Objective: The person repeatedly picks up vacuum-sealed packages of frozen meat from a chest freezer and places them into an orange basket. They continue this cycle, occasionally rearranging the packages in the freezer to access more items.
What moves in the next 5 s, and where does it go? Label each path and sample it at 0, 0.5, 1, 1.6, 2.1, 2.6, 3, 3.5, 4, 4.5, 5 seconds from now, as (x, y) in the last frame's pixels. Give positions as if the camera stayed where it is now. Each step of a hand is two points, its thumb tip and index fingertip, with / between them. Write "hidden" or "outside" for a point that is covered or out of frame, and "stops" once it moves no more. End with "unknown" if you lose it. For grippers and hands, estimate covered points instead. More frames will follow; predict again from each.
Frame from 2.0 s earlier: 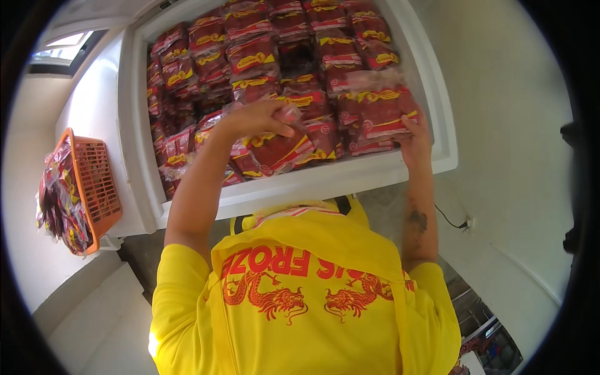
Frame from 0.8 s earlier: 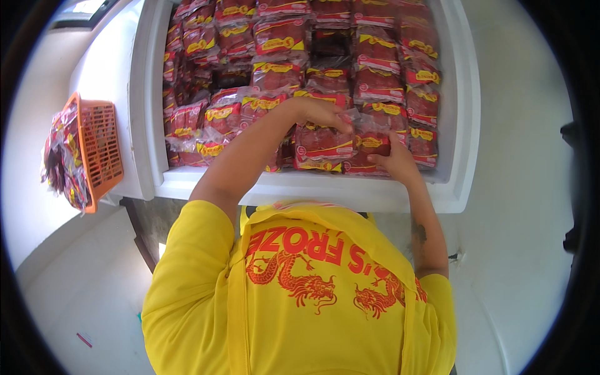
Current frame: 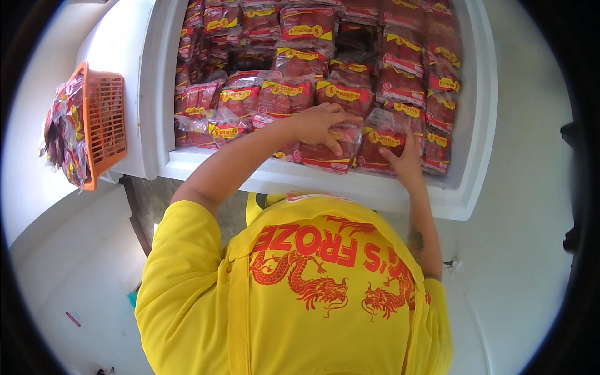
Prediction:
red frozen meat package: (328, 145) (330, 150) (334, 149) (349, 111) (344, 105) (330, 101) stops
red frozen meat package: hidden hidden hidden hidden hidden hidden (63, 130) (69, 123) (37, 139) (377, 24) outside
red frozen meat package: hidden hidden hidden hidden hidden hidden (74, 164) (90, 155) (68, 162) (61, 143) (196, 93)
left hand: (340, 154)/(353, 124) (356, 164)/(368, 136) (358, 158)/(369, 124) (258, 127)/(257, 105) (234, 158)/(227, 137) (210, 145)/(202, 120) (65, 171)/(56, 161) (93, 170)/(69, 152) (66, 161)/(53, 149) (61, 161)/(47, 145) (172, 113)/(181, 86)
right hand: (382, 148)/(407, 124) (381, 143)/(403, 122) (361, 149)/(372, 135) (370, 112)/(391, 98) (357, 107)/(367, 85) (350, 113)/(362, 80) (231, 55)/(231, 40) (86, 101)/(78, 85) (67, 132)/(55, 104) (383, 24)/(399, 21) outside

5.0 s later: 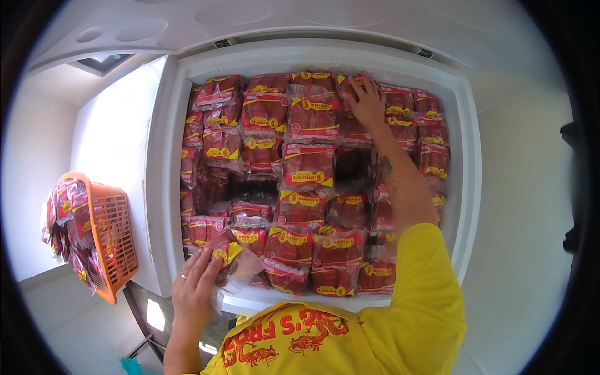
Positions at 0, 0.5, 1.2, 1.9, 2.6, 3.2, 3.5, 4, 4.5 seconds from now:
red frozen meat package: (231, 261) (323, 202) (362, 126) (368, 129) stops
red frozen meat package: hidden hidden hidden hidden (84, 240) (77, 213) (122, 246) (360, 229) (415, 174)
red frozen meat package: hidden hidden hidden hidden (101, 276) (110, 261) (103, 266) (93, 272) (175, 262)
left hand: (211, 279)/(216, 258) (318, 223)/(341, 209) (284, 217)/(288, 191) (252, 258)/(248, 234) (100, 285)/(87, 270) (122, 279)/(104, 238) (110, 271)/(96, 236) (87, 272)/(70, 255) (163, 263)/(149, 244)
right hand: (344, 96)/(352, 75) (361, 146)/(348, 144) (374, 115)/(384, 118) (394, 120)/(413, 110) (120, 211)/(111, 203) (89, 212)/(76, 203) (141, 237)/(140, 191) (372, 234)/(386, 217) (426, 178)/(437, 174)

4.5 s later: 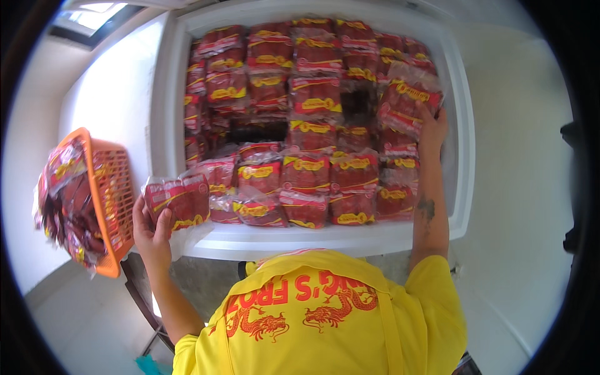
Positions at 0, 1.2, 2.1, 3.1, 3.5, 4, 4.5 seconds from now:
red frozen meat package: (409, 99) (352, 136) hidden hidden hidden hidden hidden
red frozen meat package: (178, 204) (287, 191) (359, 137) (363, 130) (367, 126) (382, 107) (358, 132)
left hand: (165, 209)/(148, 192) (274, 202)/(254, 181) (344, 142)/(333, 128) (365, 169)/(357, 161) (357, 130)/(342, 122) (364, 147)/(350, 140) (369, 178)/(355, 160)
right hand: (420, 102)/(428, 101) (348, 138)/(338, 117) (349, 127)/(337, 127) (359, 134)/(354, 113) (371, 115)/(358, 108) (394, 106)/(381, 89) (365, 134)/(353, 120)

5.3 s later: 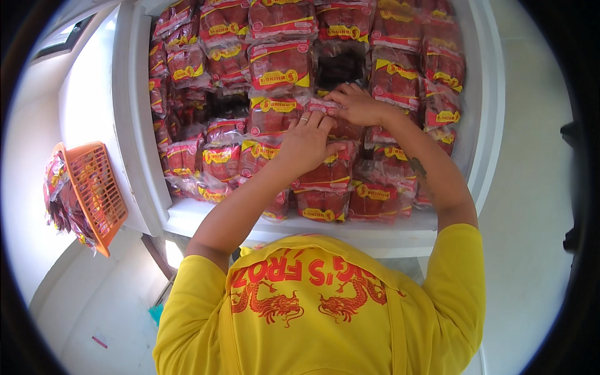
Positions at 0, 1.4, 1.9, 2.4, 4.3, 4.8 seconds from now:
red frozen meat package: hidden hidden hidden (72, 198) (424, 186) (428, 191)
red frozen meat package: hidden hidden hidden (81, 234) (290, 189) (402, 198)
left hand: (342, 148)/(330, 121) (279, 171)/(273, 150) (178, 216)/(173, 202) (97, 237)/(78, 237) (286, 209)/(288, 175) (392, 217)/(406, 181)
right hand: (332, 115)/(327, 97) (318, 111)/(326, 85) (314, 58)/(316, 47) (87, 171)/(75, 168) (424, 198)/(433, 175) (431, 196)/(444, 170)

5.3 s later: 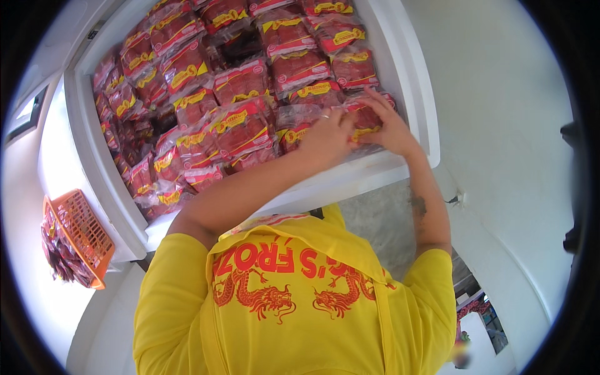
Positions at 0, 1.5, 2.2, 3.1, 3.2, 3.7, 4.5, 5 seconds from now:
red frozen meat package: hidden (65, 240) (44, 223) (360, 75) (360, 76) (354, 74) hidden hidden
red frozen meat package: hidden (78, 283) (83, 259) (62, 279) (57, 270) (241, 87) (337, 81) (329, 87)
left hand: (349, 143)/(353, 115) (86, 275)/(78, 269) (91, 254)/(75, 260) (61, 283)/(54, 280) (60, 275)/(53, 271) (252, 104)/(238, 68) (348, 106)/(351, 77) (227, 119)/(226, 94)
right hand: (359, 139)/(357, 101) (86, 215)/(78, 208) (38, 220)/(38, 214) (371, 56)/(367, 47) (374, 58)/(369, 48) (347, 84)/(342, 58) (353, 71)/(348, 52) (329, 90)/(329, 63)

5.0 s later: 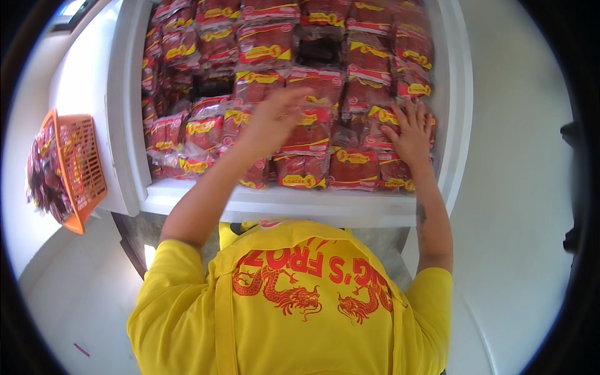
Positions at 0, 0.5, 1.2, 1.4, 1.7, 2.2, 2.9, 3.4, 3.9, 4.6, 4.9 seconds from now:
red frozen meat package: hidden (57, 221) (75, 205) (75, 208) (59, 211) (307, 150) (359, 123) (355, 126) hidden hidden hidden
left hand: (297, 115)/(306, 92) (64, 180)/(57, 174) (75, 210)/(69, 191) (77, 210)/(73, 196) (57, 219)/(52, 212) (288, 201)/(299, 194) (337, 143)/(349, 118) (326, 152)/(338, 131) (122, 188)/(108, 171) (52, 178)/(61, 173) (51, 177)/(55, 171)
right hand: (384, 127)/(394, 104) (371, 119)/(379, 98) (398, 109)/(411, 103) (373, 109)/(379, 92) (356, 117)/(360, 104) (337, 136)/(321, 118) (362, 129)/(363, 105) (360, 130)/(366, 104) (329, 103)/(339, 78) (74, 164)/(82, 140) (75, 162)/(87, 135)

